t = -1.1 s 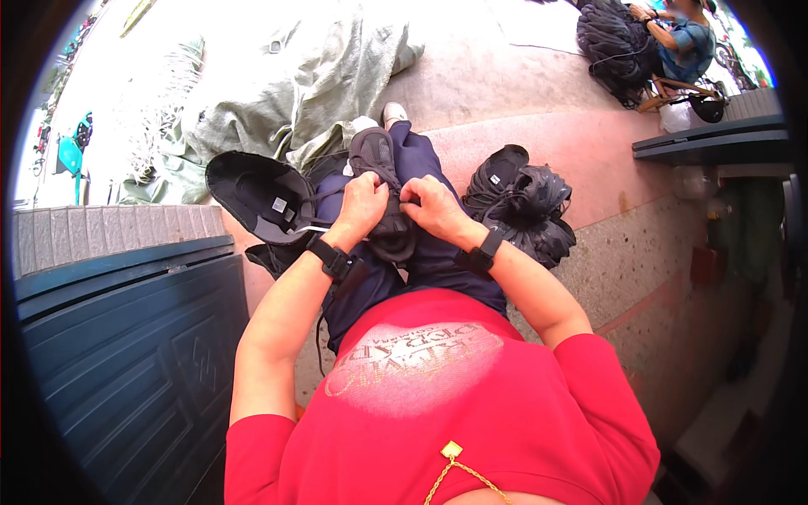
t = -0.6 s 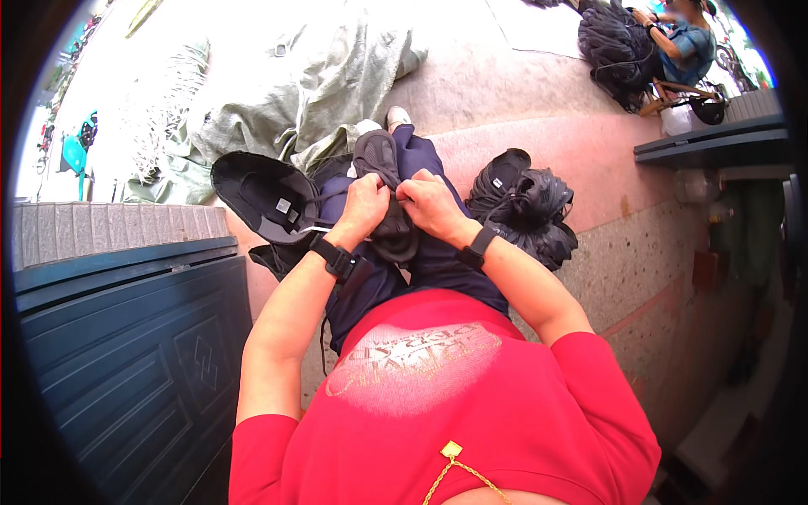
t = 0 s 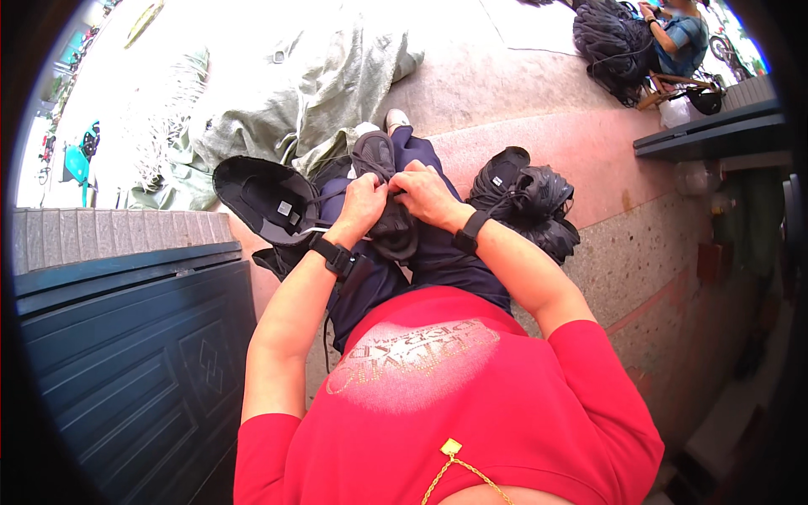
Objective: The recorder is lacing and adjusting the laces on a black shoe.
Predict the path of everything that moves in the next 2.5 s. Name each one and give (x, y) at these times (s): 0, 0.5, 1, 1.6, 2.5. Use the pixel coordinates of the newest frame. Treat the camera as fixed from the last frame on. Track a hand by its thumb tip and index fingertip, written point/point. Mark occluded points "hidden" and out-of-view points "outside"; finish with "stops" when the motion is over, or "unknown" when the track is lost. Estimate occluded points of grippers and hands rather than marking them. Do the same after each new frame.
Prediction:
left hand: (386, 185)/(379, 189) (381, 180)/(374, 184) (379, 179)/(372, 186) (151, 223)/(148, 226) (350, 198)/(344, 183)
right hand: (401, 200)/(397, 191) (406, 197)/(400, 190) (399, 199)/(395, 190) (619, 225)/(622, 211) (401, 198)/(406, 195)

